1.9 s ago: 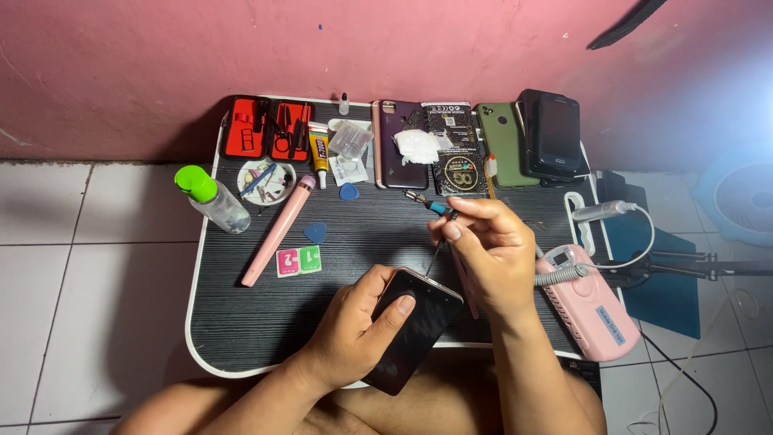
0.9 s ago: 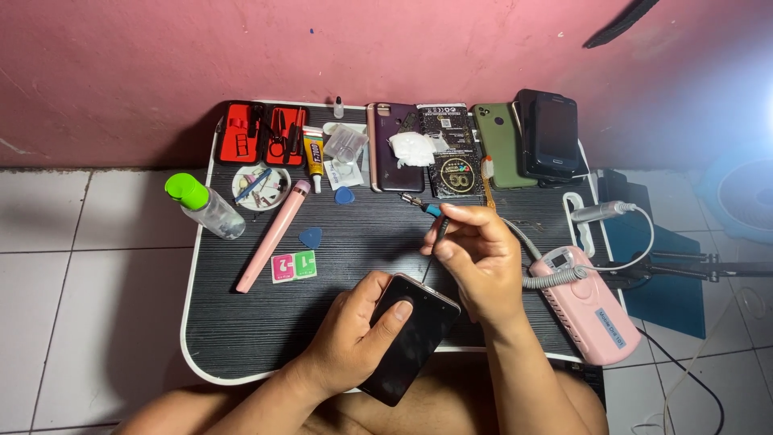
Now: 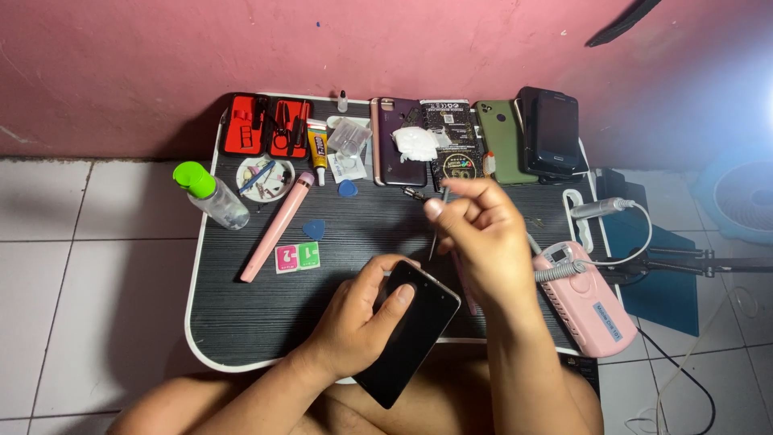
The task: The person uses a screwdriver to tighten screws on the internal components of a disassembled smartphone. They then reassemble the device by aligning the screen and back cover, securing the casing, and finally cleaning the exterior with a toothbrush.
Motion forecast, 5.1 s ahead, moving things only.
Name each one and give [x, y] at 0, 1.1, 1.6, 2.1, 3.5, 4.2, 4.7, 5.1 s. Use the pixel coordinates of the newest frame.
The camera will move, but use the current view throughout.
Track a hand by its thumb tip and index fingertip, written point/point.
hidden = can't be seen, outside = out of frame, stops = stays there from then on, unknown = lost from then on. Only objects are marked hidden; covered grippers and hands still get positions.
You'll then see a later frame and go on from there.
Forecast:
gold smartphone with black screen: [406, 335] [312, 304] [397, 301] [408, 299] [407, 317] stops
small black screwdriver: [438, 221] [333, 127] [474, 214] [476, 216] [462, 230] [455, 229] stops
left hand: [406, 289]/[416, 267] [271, 267]/[334, 199] [390, 294]/[435, 243] [405, 289]/[444, 245] [412, 287]/[450, 265] stops
right hand: [435, 205]/[446, 187] [332, 158]/[340, 93] [462, 228]/[483, 178] [458, 237]/[476, 185] [461, 223]/[466, 201] [441, 231]/[458, 201] [457, 229]/[457, 199] [449, 231]/[454, 199]

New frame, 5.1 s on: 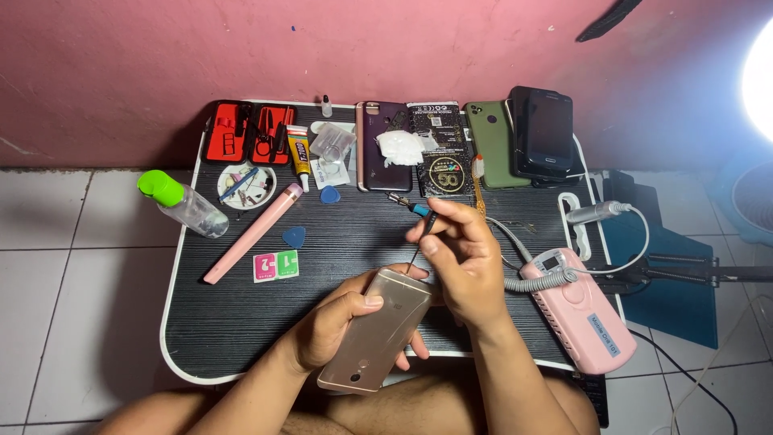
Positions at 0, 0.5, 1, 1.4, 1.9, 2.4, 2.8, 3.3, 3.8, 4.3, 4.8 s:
gold smartphone with black screen: [376, 331] [377, 333] [375, 331] [330, 325] [266, 319] [262, 270] [283, 306] [300, 305] [298, 298] [305, 305] [256, 309]
small black screwdriver: [422, 240] [428, 241] [423, 241] [426, 228] [396, 237] stops
orange toothbrush: [479, 193] [479, 193] [479, 193] [479, 193] [471, 209] [451, 190] [347, 297] [374, 293] [345, 321] [368, 311] [445, 211]
left hand: [381, 301]/[427, 280] [380, 303]/[427, 277] [379, 305]/[426, 274] [324, 293]/[365, 253] [246, 283]/[283, 227] [273, 288]/[288, 222] [297, 314]/[315, 315] [306, 317]/[327, 262] [304, 314]/[326, 258] [302, 324]/[333, 288] [265, 320]/[298, 255]
right hand: [425, 239]/[430, 205] [424, 244]/[435, 211] [413, 241]/[431, 202] [420, 238]/[431, 212] [463, 204]/[478, 204] [470, 235]/[452, 209] [373, 355]/[353, 313] [399, 338]/[386, 313] [371, 370]/[356, 347] [391, 360]/[383, 343] [459, 245]/[460, 219]

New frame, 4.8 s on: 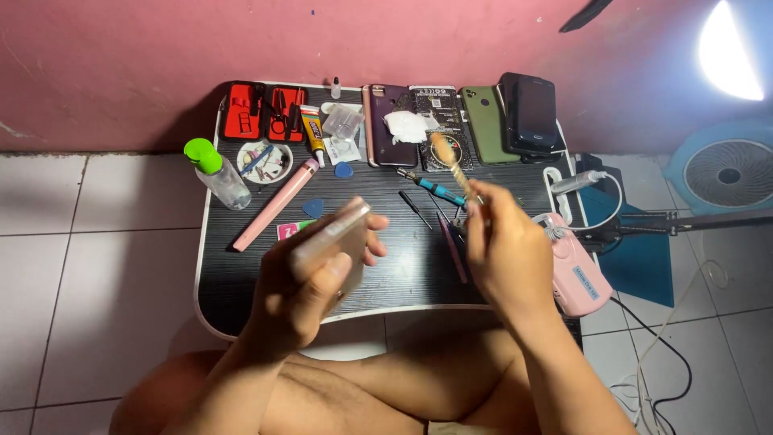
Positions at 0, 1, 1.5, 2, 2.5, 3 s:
gold smartphone with black screen: [332, 250] [320, 239] [351, 254] [367, 236] [380, 227] [371, 239]
crumpled white tissue: [406, 126] [320, 272] [335, 247] [379, 205] [461, 234] [454, 150]
left hand: [342, 258]/[363, 206] [260, 199]/[303, 175] [302, 218]/[381, 205] [401, 259]/[350, 186] [377, 248]/[384, 198] [358, 217]/[335, 195]
right hand: [476, 209]/[475, 188] [326, 293]/[319, 282] [357, 256]/[349, 251] [403, 212]/[390, 202] [478, 250]/[467, 235] [410, 223]/[415, 205]

